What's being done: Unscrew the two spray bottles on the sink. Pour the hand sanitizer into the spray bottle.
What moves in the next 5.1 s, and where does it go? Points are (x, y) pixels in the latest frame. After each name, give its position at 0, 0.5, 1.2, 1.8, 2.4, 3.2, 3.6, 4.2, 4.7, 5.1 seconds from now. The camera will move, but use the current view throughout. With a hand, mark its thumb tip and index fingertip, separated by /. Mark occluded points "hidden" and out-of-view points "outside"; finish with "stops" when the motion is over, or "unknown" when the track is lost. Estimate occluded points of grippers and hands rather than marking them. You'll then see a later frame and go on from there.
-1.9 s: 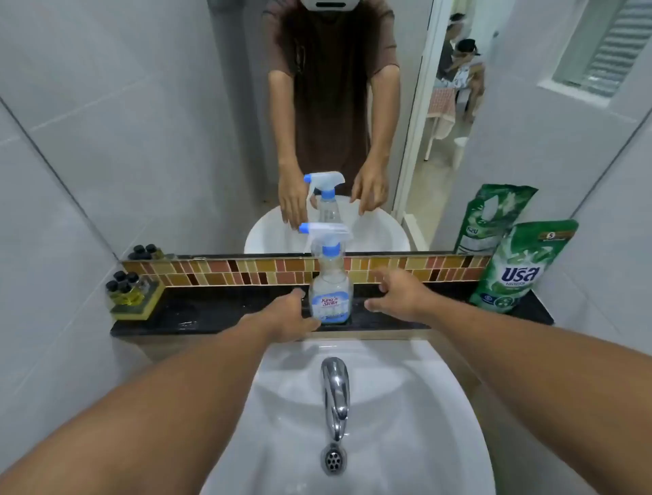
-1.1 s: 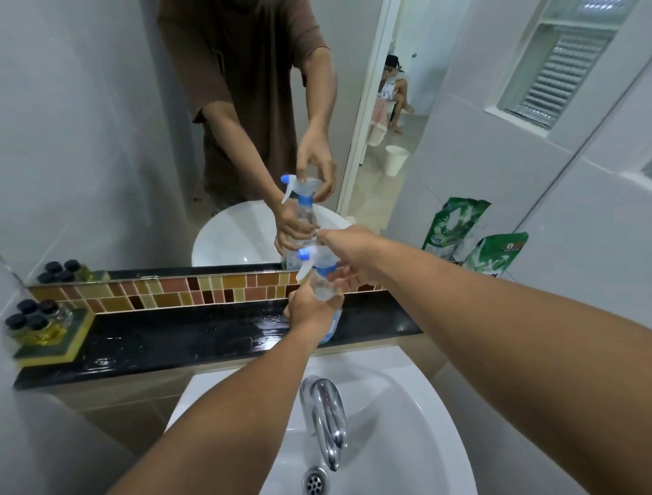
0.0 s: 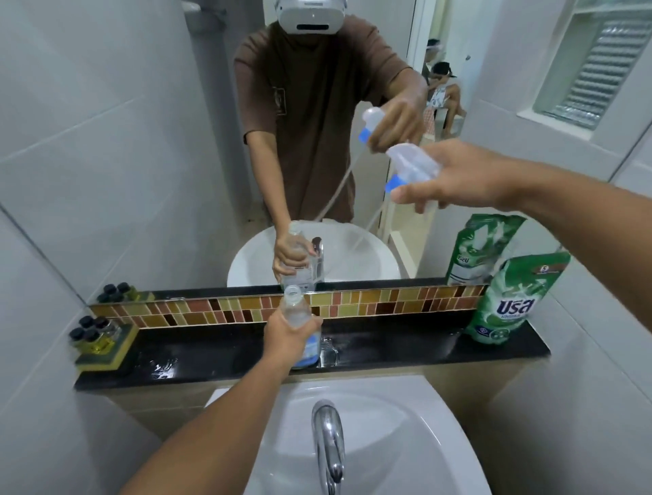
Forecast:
clear plastic bottle with blue label: (301, 330) (276, 329) (273, 326) stops
white and blue spray nozzle: (411, 168) (397, 324) (361, 337) stops
green refill pouch: (515, 299) (515, 299) (515, 299) (515, 299) (515, 299) (515, 299) (515, 299) (507, 300) (423, 292) (340, 294)
left hand: (322, 319)/(304, 310) (301, 316)/(282, 309) (288, 317)/(264, 305) (248, 354)/(250, 353) (317, 378)/(315, 366) (434, 375)/(424, 351) (479, 355)/(459, 325) (512, 343)/(488, 305) (425, 320)/(416, 304) (346, 311)/(327, 301)
right hand: (389, 195)/(402, 187) (383, 317)/(388, 321) (360, 329)/(375, 335) (384, 372)/(393, 358) (408, 381)/(420, 354) (530, 394)/(540, 388) (531, 352)/(541, 332) (519, 313)/(511, 308) (446, 292)/(438, 294) (367, 281)/(365, 282)

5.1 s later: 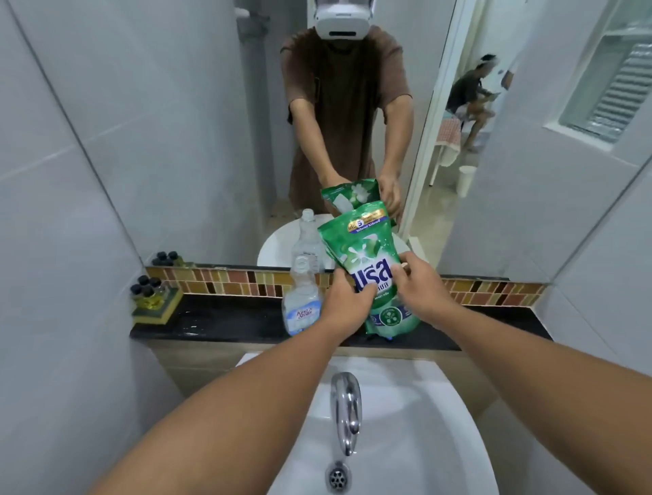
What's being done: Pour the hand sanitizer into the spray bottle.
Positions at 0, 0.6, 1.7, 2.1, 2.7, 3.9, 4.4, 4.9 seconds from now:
green refill pouch: (370, 268) (351, 261) (353, 245) (352, 240) (354, 238) (350, 234) stops
left hand: (374, 283)/(356, 275) (361, 268)/(346, 268) (365, 253)/(357, 260) (363, 249)/(364, 254) (365, 248)/(367, 251) (359, 243)/(357, 247) stops
right hand: (394, 260)/(391, 263) (369, 241)/(371, 238) (362, 220)/(361, 217) (357, 212)/(358, 213) (354, 209)/(355, 207) (350, 205)/(352, 204) stops

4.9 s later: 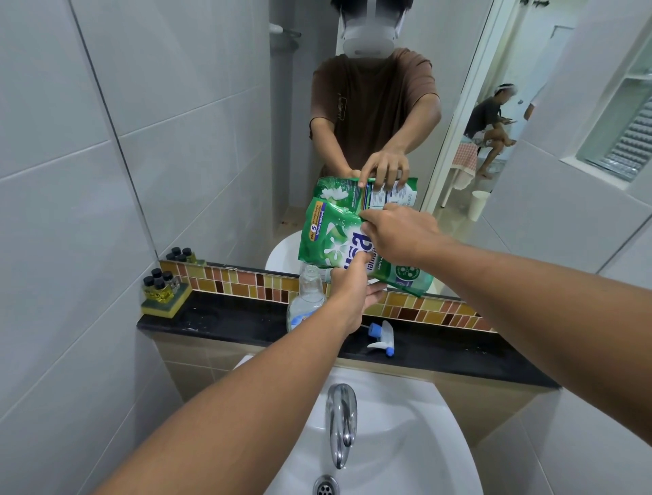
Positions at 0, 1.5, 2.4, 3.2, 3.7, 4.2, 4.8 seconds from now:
green refill pouch: (361, 246) (360, 246) (369, 278) (496, 320) (533, 325) stops
left hand: (368, 257)/(368, 258) (368, 259)/(369, 262) (377, 291)/(354, 284) (502, 339)/(486, 316) (546, 345)/(522, 315) (529, 330)/(519, 306) (532, 326)/(518, 298)
right hand: (362, 218)/(363, 217) (362, 219)/(362, 215) (394, 279)/(390, 261) (524, 332)/(520, 324) (560, 334)/(553, 327) (559, 336)/(557, 323) (568, 336)/(565, 326)

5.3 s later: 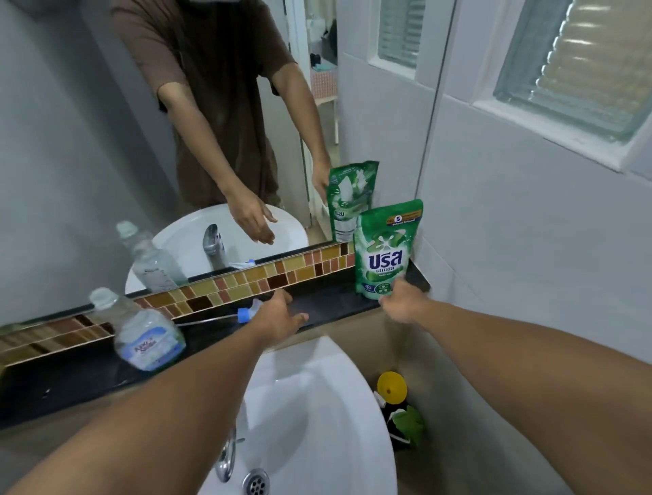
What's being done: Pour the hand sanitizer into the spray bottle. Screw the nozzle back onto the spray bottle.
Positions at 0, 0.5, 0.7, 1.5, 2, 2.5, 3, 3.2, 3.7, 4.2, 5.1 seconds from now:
clear plastic bottle with blue label: (143, 335) (143, 335) (143, 335) (144, 333) (148, 331) (147, 332) (151, 332) (154, 330) (158, 329) stops
white and blue spray nozzle: (253, 311) (253, 311) (253, 311) (251, 314) (241, 304) (223, 205) (114, 150) (90, 158) (89, 281) (93, 284) (88, 286)
left hand: (305, 314)/(290, 299) (189, 371)/(179, 362) (147, 381)/(134, 377) (141, 294)/(128, 291) (144, 293)/(132, 290) (145, 295)/(134, 291) (150, 301)/(140, 292) (152, 301)/(141, 293) (154, 301)/(143, 297) stops
right hand: (381, 298)/(389, 288) (264, 325)/(273, 303) (229, 329)/(238, 309) (245, 306)/(261, 312) (231, 321)/(251, 311) (219, 219)/(229, 219) (119, 170)/(138, 164) (97, 178)/(114, 166) (100, 285)/(91, 259) (91, 298)/(95, 275) (104, 265)/(48, 264)

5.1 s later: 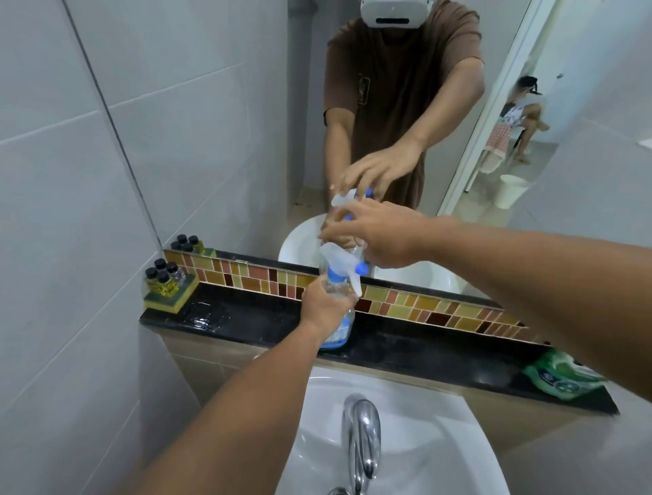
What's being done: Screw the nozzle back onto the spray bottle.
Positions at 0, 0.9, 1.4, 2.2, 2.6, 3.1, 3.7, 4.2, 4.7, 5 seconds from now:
left hand: (359, 295)/(347, 283) (358, 295)/(346, 286) (357, 295)/(344, 288) (361, 298)/(347, 284) (357, 298)/(345, 286) (359, 299)/(344, 289) (357, 299)/(345, 291) (358, 300)/(346, 294) (360, 326)/(348, 289) (316, 343)/(317, 309)
right hand: (363, 250)/(321, 231) (309, 240)/(351, 270) (344, 276)/(323, 264) (331, 243)/(318, 229) (347, 268)/(324, 257) (325, 235)/(350, 269) (327, 270)/(338, 253) (324, 260)/(340, 263) (389, 335)/(385, 327) (355, 366)/(368, 319)

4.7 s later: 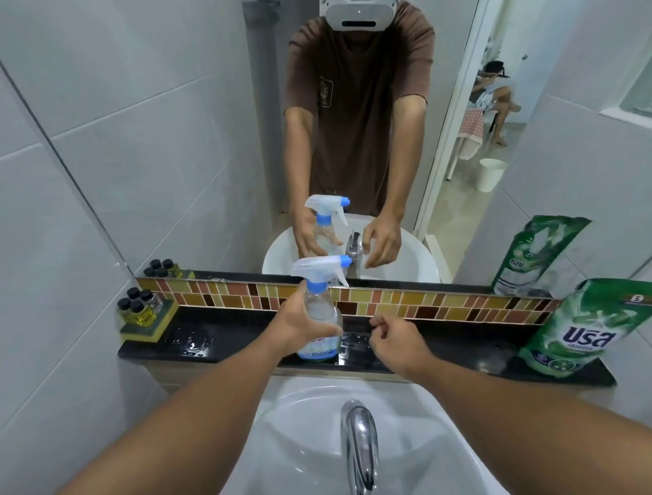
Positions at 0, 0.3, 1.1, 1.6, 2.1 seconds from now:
clear plastic bottle with blue label: (319, 327) (317, 327) (233, 318) (174, 318) (175, 315)
white and blue spray nozzle: (321, 270) (317, 268) (230, 255) (170, 255) (167, 255)
left hand: (343, 332)/(328, 294) (302, 355)/(301, 319) (222, 344)/(221, 322) (158, 339)/(155, 315) (165, 337)/(154, 329)
right hand: (375, 337)/(370, 328) (344, 373)/(354, 323) (231, 367)/(239, 333) (171, 341)/(188, 329) (179, 328)/(197, 332)

